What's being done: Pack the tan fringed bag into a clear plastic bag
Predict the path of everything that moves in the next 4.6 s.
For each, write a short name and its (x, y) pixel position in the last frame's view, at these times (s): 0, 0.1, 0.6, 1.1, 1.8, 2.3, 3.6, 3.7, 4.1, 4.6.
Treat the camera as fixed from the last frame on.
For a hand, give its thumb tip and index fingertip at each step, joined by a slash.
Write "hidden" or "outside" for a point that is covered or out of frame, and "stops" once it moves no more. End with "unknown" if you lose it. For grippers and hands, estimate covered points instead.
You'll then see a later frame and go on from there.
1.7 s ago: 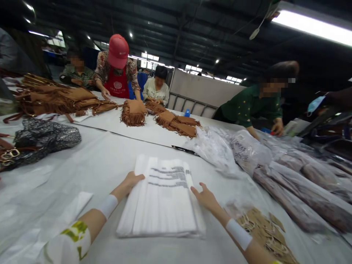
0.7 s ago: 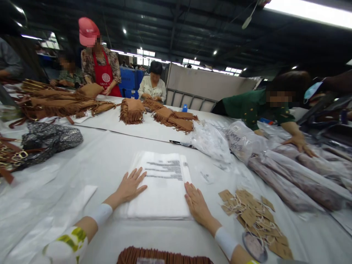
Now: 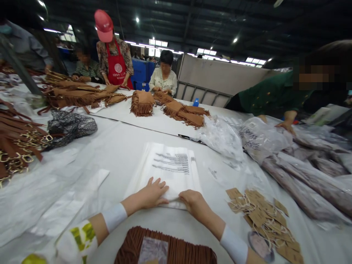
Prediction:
clear plastic bag with printed warning: (168, 173) (168, 172) (167, 171) (169, 172) (169, 173) (173, 168) (178, 150) (172, 157) (187, 171) (190, 169)
left hand: (167, 202)/(169, 189) (169, 198)/(170, 190) (163, 191)/(161, 193) (165, 189)/(161, 192) (161, 188)/(164, 191) (168, 145)/(169, 138) (143, 131)/(153, 129) (142, 129)/(155, 132) (163, 147)/(160, 149) (191, 166)/(185, 157)
right hand: (181, 197)/(179, 200) (181, 195)/(180, 199) (180, 193)/(181, 196) (181, 194)/(181, 198) (175, 205)/(177, 189) (187, 154)/(184, 157) (193, 152)/(188, 150) (196, 155)/(190, 153) (207, 163)/(202, 163) (207, 155)/(204, 155)

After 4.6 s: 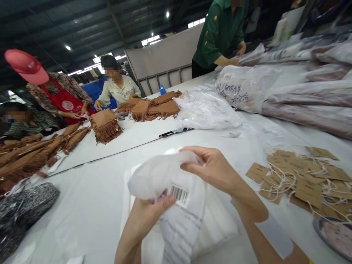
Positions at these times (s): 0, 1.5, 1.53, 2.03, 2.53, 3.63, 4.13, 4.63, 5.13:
clear plastic bag with printed warning: (173, 202) (140, 188) (139, 188) (139, 179) (165, 192) (161, 207) (161, 198) (152, 216) (155, 217)
left hand: (172, 193)/(164, 175) (132, 177)/(129, 167) (131, 177)/(129, 167) (125, 177)/(117, 173) (133, 188)/(137, 185) (115, 203)/(127, 186) (170, 219)/(167, 191) outside/(161, 247) (152, 246)/(153, 255)
right hand: (184, 164)/(183, 161) (159, 171)/(155, 168) (159, 171)/(155, 168) (162, 168)/(163, 158) unknown

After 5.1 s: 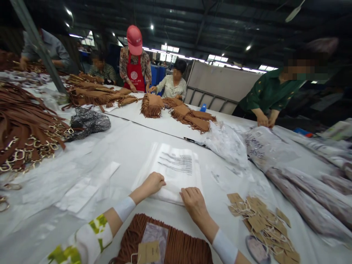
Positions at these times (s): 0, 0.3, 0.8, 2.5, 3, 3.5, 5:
clear plastic bag with printed warning: (173, 172) (174, 169) (173, 172) (180, 207) (178, 191) (171, 195) (169, 219)
left hand: (165, 182)/(162, 186) (164, 187)/(162, 187) (155, 186)/(159, 187) unknown
right hand: (183, 192)/(182, 191) (183, 194)/(185, 197) (197, 198)/(191, 193) (236, 236)/(240, 255) (213, 237)/(210, 240) (204, 241)/(205, 247) outside

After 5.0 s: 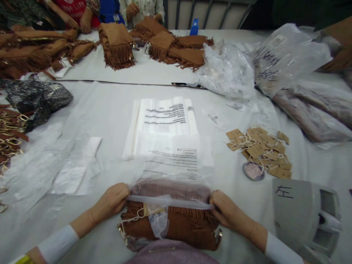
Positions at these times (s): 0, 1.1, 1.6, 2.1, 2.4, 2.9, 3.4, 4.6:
clear plastic bag with printed warning: (169, 172) (169, 200) (167, 197) (166, 193) (162, 193) (161, 198) (161, 194) (151, 213)
left hand: (126, 193)/(126, 200) (116, 234)/(122, 227) unknown
right hand: (213, 205)/(214, 210) outside/(212, 243) unknown

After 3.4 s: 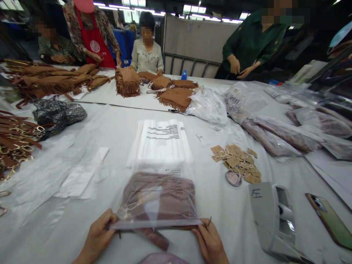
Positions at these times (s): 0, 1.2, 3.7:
clear plastic bag with printed warning: (159, 194) (152, 206) (150, 209)
tan fringed bag: (158, 199) (158, 199) (151, 207)
left hand: (117, 220)/(111, 227) (104, 229)/(100, 233) (96, 246)/(102, 236)
right hand: (197, 228)/(194, 224) (196, 238)/(191, 233) (151, 219)/(140, 213)

